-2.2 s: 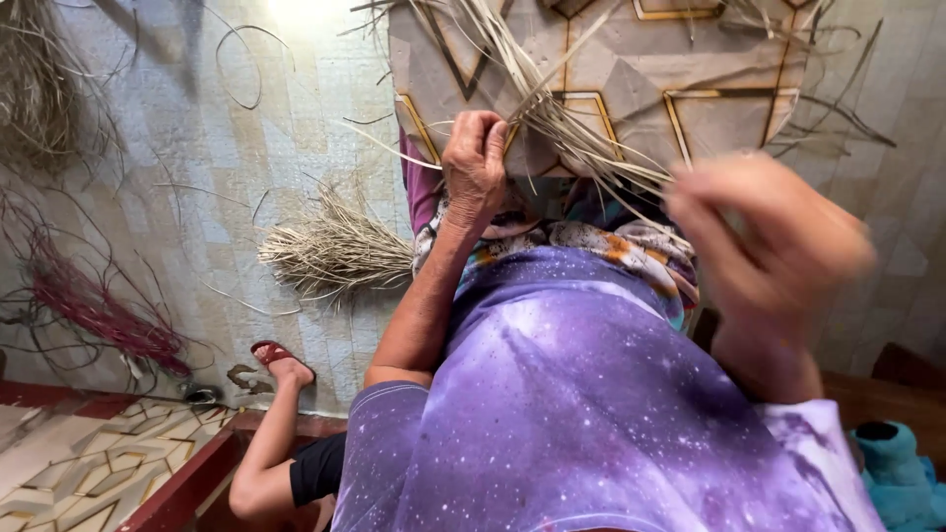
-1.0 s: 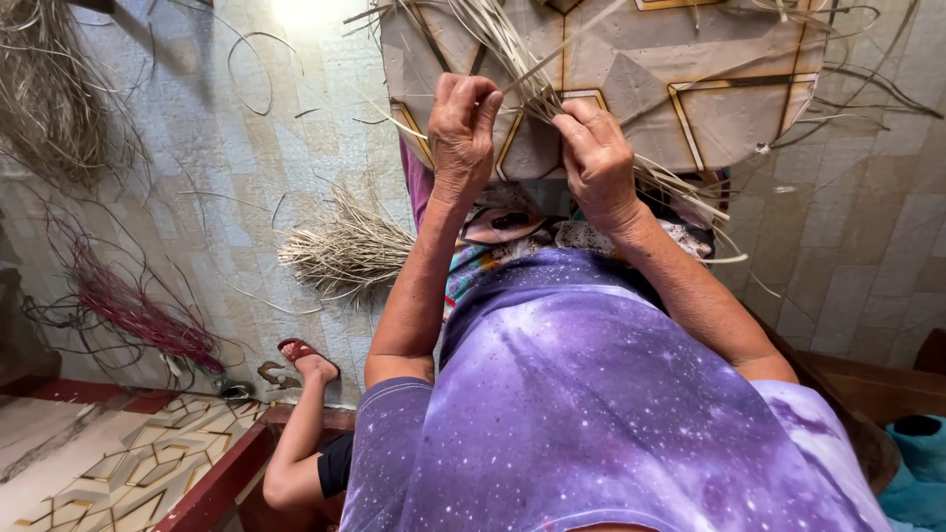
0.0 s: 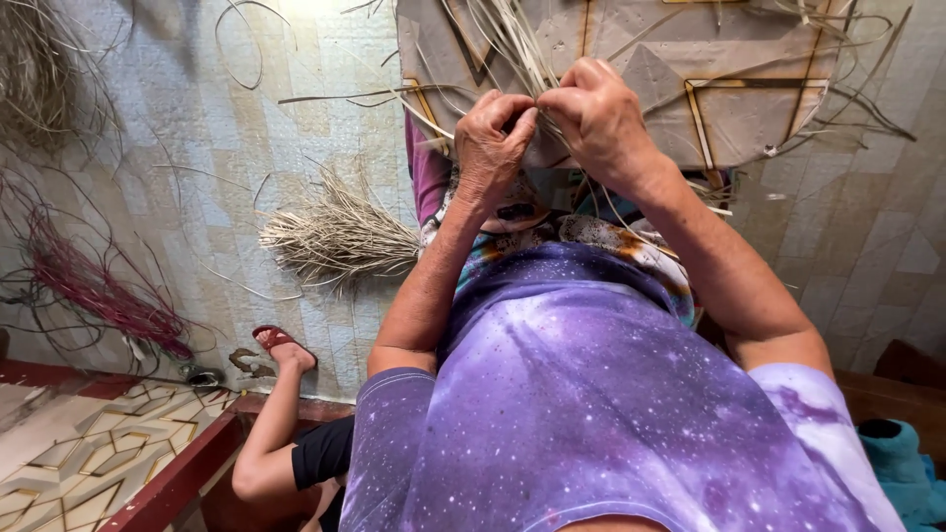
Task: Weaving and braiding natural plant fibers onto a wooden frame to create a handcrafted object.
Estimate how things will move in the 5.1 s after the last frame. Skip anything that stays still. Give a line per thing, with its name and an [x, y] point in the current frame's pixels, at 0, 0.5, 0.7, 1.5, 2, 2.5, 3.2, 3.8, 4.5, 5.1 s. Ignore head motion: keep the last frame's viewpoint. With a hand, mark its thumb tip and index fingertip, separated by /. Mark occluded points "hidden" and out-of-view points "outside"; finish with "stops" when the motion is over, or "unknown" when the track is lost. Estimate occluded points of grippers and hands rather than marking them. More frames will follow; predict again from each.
bunch of long pale plant fiber strips: [542, 92] [531, 107] stops
left hand: [531, 108]/[535, 106] [524, 111]/[522, 113] [525, 110]/[518, 117] [523, 106]/[529, 106] [525, 109]/[529, 108] [526, 109]/[530, 109] [520, 111]/[529, 105] [530, 109]/[528, 116] stops
right hand: [545, 103]/[547, 104] [535, 106]/[529, 100] [538, 93]/[530, 96] [541, 118]/[539, 120] [541, 100]/[539, 94] [546, 126]/[555, 122] [541, 104]/[525, 96] [538, 94]/[537, 90] [543, 117]/[542, 106] [542, 136]/[545, 137]

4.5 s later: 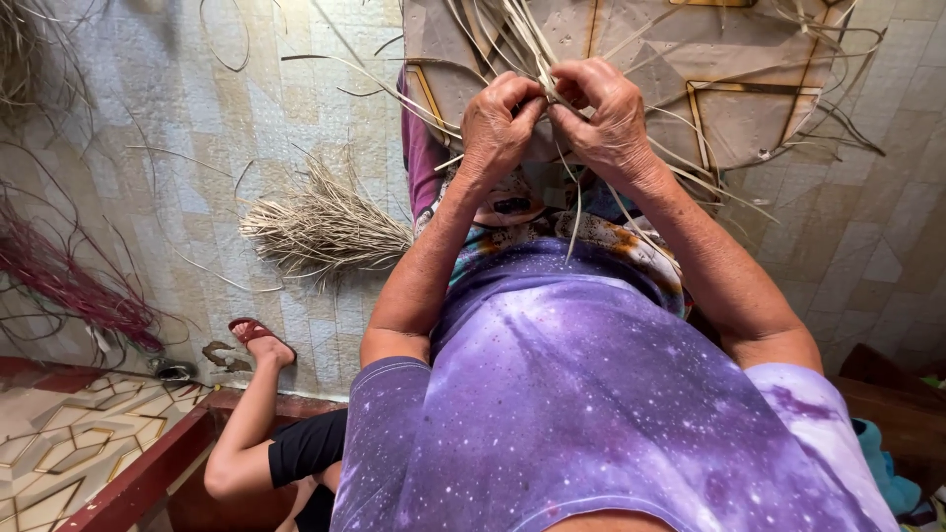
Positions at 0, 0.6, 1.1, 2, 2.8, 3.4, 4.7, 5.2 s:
left hand: [542, 98]/[544, 99] [541, 98]/[541, 106] [549, 95]/[544, 99] [541, 92]/[536, 102] [544, 91]/[527, 109] [548, 93]/[545, 92] [543, 100]/[540, 98] [541, 88]/[535, 102]
right hand: [555, 106]/[554, 95] [554, 125]/[558, 126] [570, 115]/[574, 114] [570, 91]/[550, 93] [549, 76]/[559, 80] [560, 74]/[568, 69] [550, 72]/[564, 83] [547, 113]/[549, 108]

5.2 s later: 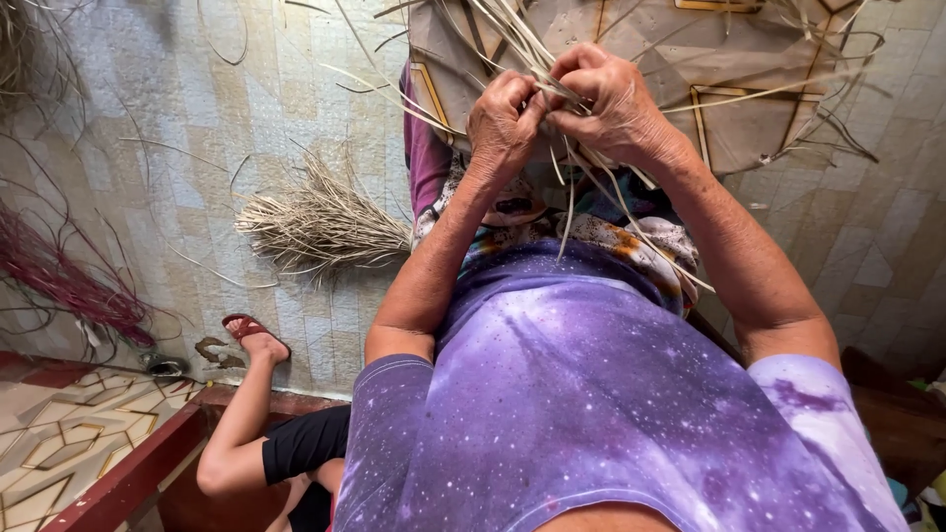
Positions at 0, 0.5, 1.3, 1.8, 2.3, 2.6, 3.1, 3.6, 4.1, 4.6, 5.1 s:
left hand: [546, 89]/[539, 102] [549, 90]/[539, 103] [542, 96]/[538, 105] [543, 88]/[539, 96] [541, 88]/[537, 98] [540, 89]/[539, 104] [551, 88]/[546, 83] [551, 93]/[546, 90] [548, 93]/[546, 89] [545, 92]/[542, 95] [548, 95]/[535, 105]
right hand: [553, 114]/[554, 109] [561, 112]/[574, 108] [569, 97]/[545, 91] [548, 67]/[563, 76] [550, 109]/[566, 114] [552, 131]/[561, 124] [565, 113]/[564, 119] [561, 120]/[564, 119] [557, 123]/[562, 127] [569, 123]/[558, 130] [549, 83]/[536, 91]

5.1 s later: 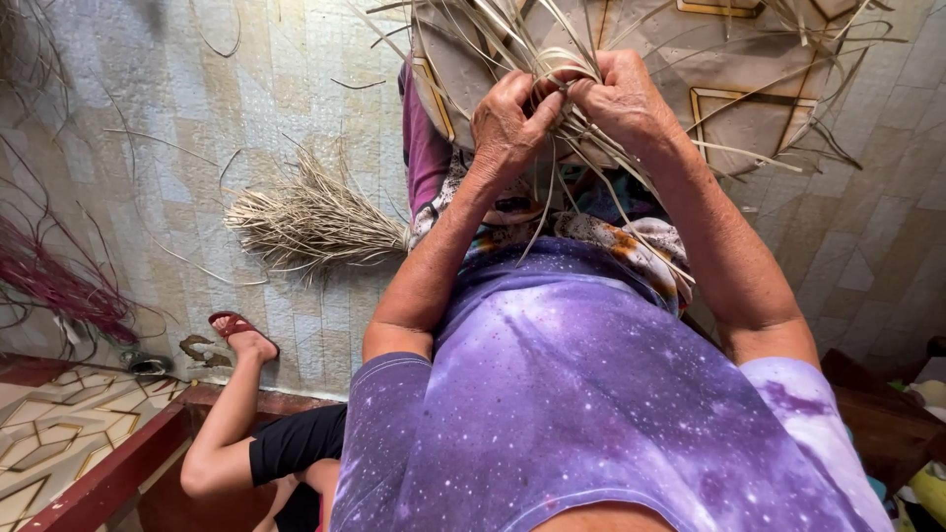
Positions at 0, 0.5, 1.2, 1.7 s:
right hand: [557, 83]/[544, 91] [564, 77]/[561, 77] [546, 90]/[543, 82] [566, 130]/[574, 135]

